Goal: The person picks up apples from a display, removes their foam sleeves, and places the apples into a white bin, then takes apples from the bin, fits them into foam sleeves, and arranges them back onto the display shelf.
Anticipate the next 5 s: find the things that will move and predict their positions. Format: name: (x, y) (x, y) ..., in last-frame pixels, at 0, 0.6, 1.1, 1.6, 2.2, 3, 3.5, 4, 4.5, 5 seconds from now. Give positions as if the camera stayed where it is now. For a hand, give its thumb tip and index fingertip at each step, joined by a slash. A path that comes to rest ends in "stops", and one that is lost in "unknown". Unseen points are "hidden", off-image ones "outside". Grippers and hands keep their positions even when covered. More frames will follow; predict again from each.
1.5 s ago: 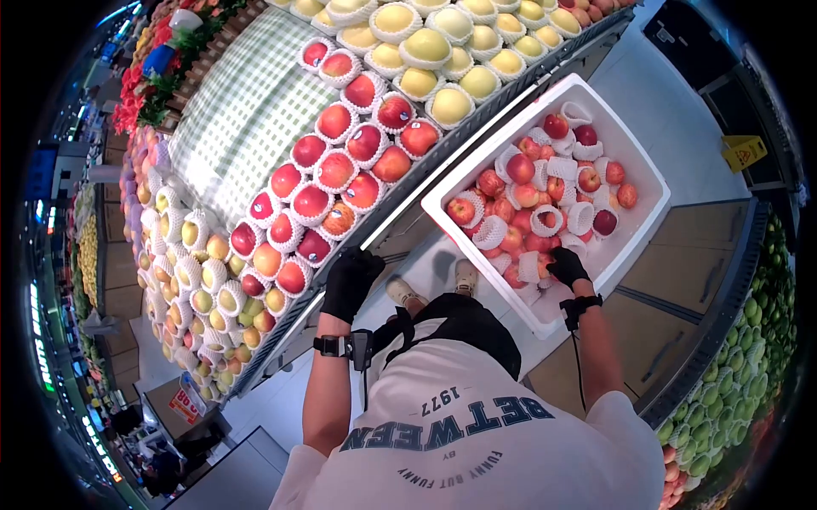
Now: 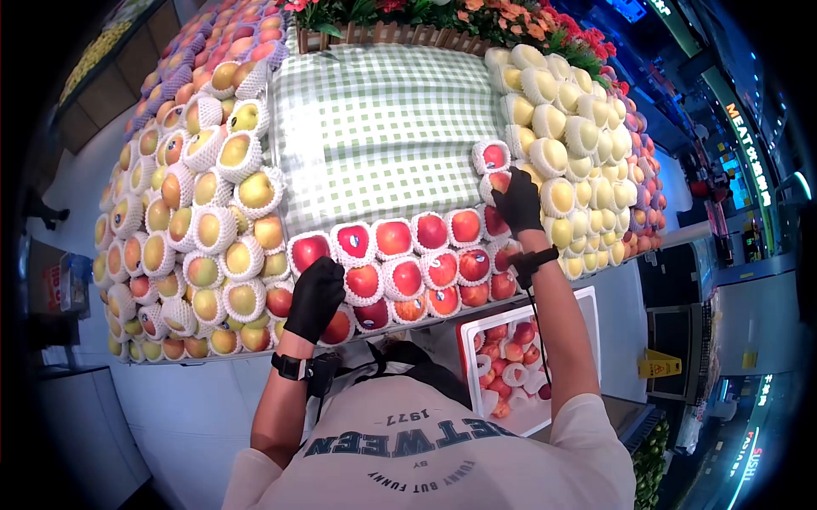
red apple with brown blemish: (493, 156) (491, 144) (488, 133) (371, 236) (330, 283) (332, 287) (324, 299) (325, 305) (351, 306) (403, 320)
white foam sleeve: (483, 161) (484, 144) (486, 130) (385, 228) (359, 265) (364, 262) (357, 268) (354, 275) (369, 283) (397, 302)
left hand: (331, 270)/(323, 276) (338, 282)/(338, 281) (323, 275)/(319, 275) (327, 261)/(341, 237) (312, 291)/(334, 269) (309, 290)/(332, 273) (298, 288)/(320, 280) (299, 295)/(317, 292) (320, 306)/(330, 303) (368, 336)/(375, 321)
right hand: (494, 192)/(510, 172) (479, 160)/(488, 143) (477, 147)/(496, 116) (359, 252)/(386, 204) (354, 289)/(355, 264) (322, 307)/(347, 263) (330, 323)/(336, 279) (322, 333)/(342, 277) (337, 332)/(369, 279) (386, 338)/(421, 301)

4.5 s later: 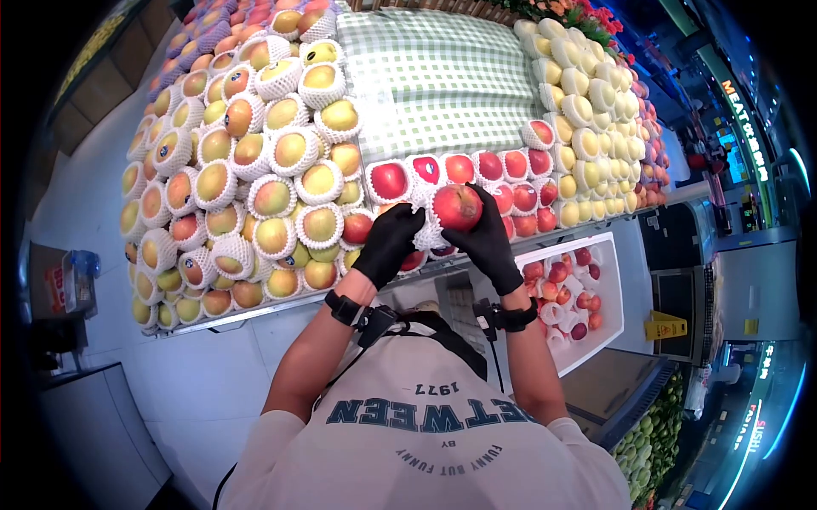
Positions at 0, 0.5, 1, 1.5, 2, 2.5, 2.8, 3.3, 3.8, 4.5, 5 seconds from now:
red apple with brown blemish: (457, 208) (502, 221) (566, 270) (583, 309) (617, 316) (602, 295) (597, 292) (595, 277) stops
white foam sleeve: (426, 219) (449, 238) (470, 242) (477, 285) (571, 285) (571, 285) (571, 285) (571, 285) (571, 285) hidden hidden
left hand: (422, 213)/(426, 214) (472, 236)/(473, 226) (532, 263)/(532, 250) (564, 306)/(574, 280) (570, 298)/(565, 283) (556, 295)/(547, 286) (550, 297)/(542, 288) (541, 298)/(537, 294) (504, 269)/(500, 277) (415, 199)/(416, 217) (405, 192)/(406, 212)
right hand: (443, 235)/(470, 186) (487, 239)/(511, 207) (562, 280)/(557, 259) (582, 315)/(572, 300) (607, 315)/(614, 311) (593, 292)/(599, 293) (588, 290)/(598, 292) (588, 302)/(592, 303) (564, 321)/(563, 318) (559, 255)/(558, 252) (536, 140)/(552, 121)

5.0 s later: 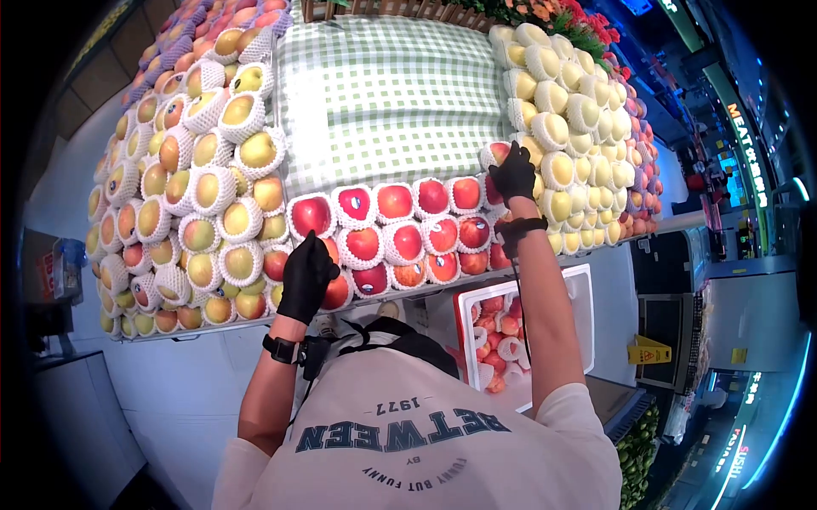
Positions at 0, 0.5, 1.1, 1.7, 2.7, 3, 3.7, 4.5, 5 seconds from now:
yellow-red apple: (498, 154) (491, 153) (407, 205) (363, 232) (348, 254) (349, 253) (355, 259) (411, 272) (502, 312)
white foam sleeve: (488, 158) (483, 157) (410, 202) (358, 215) (342, 230) (343, 229) (339, 232) (392, 250) (459, 289)
left hand: (315, 236)/(314, 258) (303, 249)/(305, 261) (342, 253)/(342, 221) (331, 251)/(333, 219) (317, 245)/(333, 232) (319, 247)/(333, 231) (319, 261)/(318, 232) (379, 267)/(385, 265) (455, 295)/(458, 292)
right hand: (494, 166)/(516, 144) (485, 163)/(504, 143) (405, 211)/(410, 183) (349, 260)/(377, 211) (332, 280)/(349, 236) (337, 280)/(357, 237) (334, 279)/(363, 245) (388, 296)/(432, 258) (486, 328)/(525, 305)

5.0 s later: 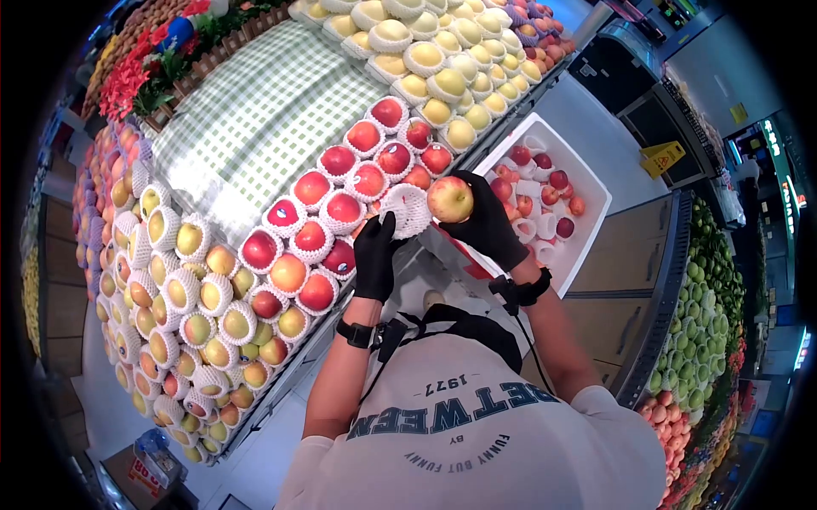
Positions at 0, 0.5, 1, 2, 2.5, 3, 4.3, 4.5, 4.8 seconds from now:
yellow-red apple: (449, 199) (566, 199) (585, 241) (575, 234) (569, 235) (538, 242) (544, 240) hidden hidden
white foam sleeve: (405, 210) (421, 211) (471, 247) (483, 244) (483, 244) (483, 244) (483, 244) (483, 244) hidden
left hand: (389, 216)/(397, 212) (454, 222)/(458, 222) (501, 242)/(491, 233) (459, 250)/(456, 244) (443, 259)/(440, 252) (447, 265)/(446, 262) (384, 261)/(389, 274) (357, 270)/(365, 290) (322, 288)/(322, 310)
right hand: (441, 222)/(457, 177) (559, 211)/(562, 188) (585, 248)/(573, 237) (562, 239)/(568, 236) (558, 241)/(565, 242) (529, 243)/(534, 243) (533, 248)/(537, 256) (522, 246)/(526, 247) (504, 237)/(505, 237)

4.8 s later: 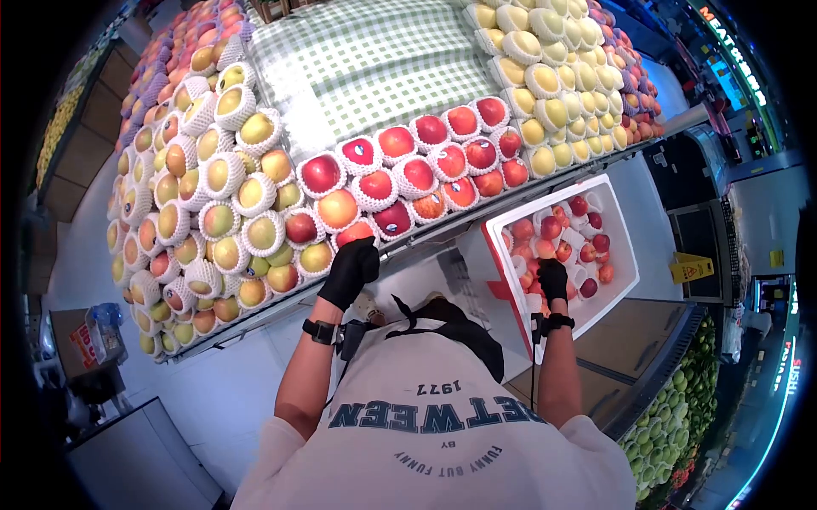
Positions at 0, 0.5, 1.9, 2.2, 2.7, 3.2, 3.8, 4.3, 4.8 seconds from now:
large red apple: (320, 173) (320, 173) (326, 182) (349, 186) (350, 211) (333, 206) (347, 202) (424, 186) (481, 205)
white foam sleeve: (304, 181) (304, 181) (295, 184) (311, 180) (308, 201) (288, 216) (293, 222) (354, 208) (491, 206)
left hand: (369, 238)/(360, 258) (315, 235)/(316, 251) (303, 205)/(305, 188) (325, 212)/(319, 190) (310, 213)/(319, 205) (303, 223)/(301, 222) (327, 237)/(310, 211) (357, 214)/(353, 205) (457, 228)/(454, 212)
right hand: (537, 271)/(538, 271) (432, 174)/(435, 171) (313, 208)/(311, 153) (324, 228)/(340, 158) (332, 244)/(344, 178) (310, 244)/(325, 179) (327, 234)/(335, 178) (436, 190)/(415, 177) (509, 207)/(489, 200)

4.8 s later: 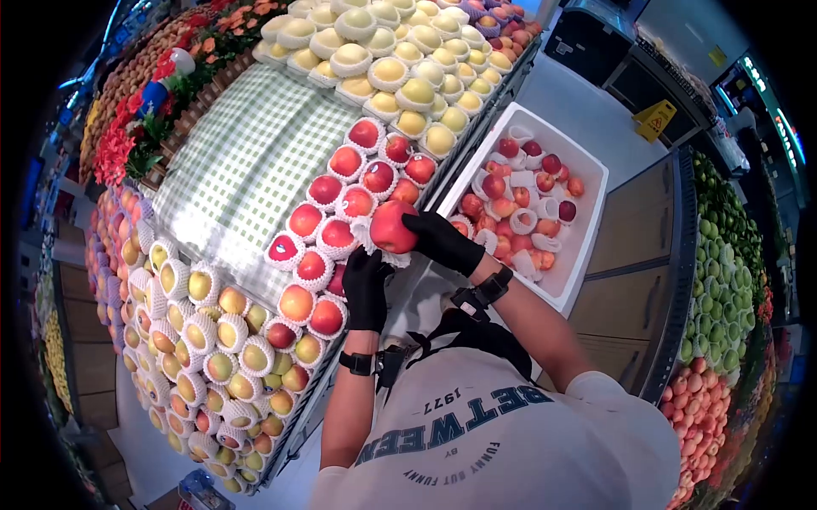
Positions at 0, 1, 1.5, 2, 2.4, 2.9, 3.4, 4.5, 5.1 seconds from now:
large red apple: (394, 227) (501, 204) (532, 207) (515, 198) (495, 212) (481, 214) (477, 218) (481, 218) (490, 226)
white foam sleeve: (371, 241) (548, 175) (589, 155) (589, 155) (589, 155) hidden hidden hidden hidden
left hand: (385, 261)/(376, 249) (469, 220)/(466, 208) (443, 229)/(444, 225) (434, 239)/(434, 235) (426, 241)/(429, 237) (420, 251)/(426, 246) (398, 272)/(404, 265) (337, 284)/(349, 277) (319, 281)/(331, 273)
right hand: (406, 218)/(392, 221) (509, 202)/(497, 201) (537, 203)/(529, 206) (519, 196)/(511, 196) (489, 220)/(494, 207) (476, 223)/(484, 206) (476, 226)/(480, 206) (477, 229)/(483, 205) (484, 227)/(489, 196)

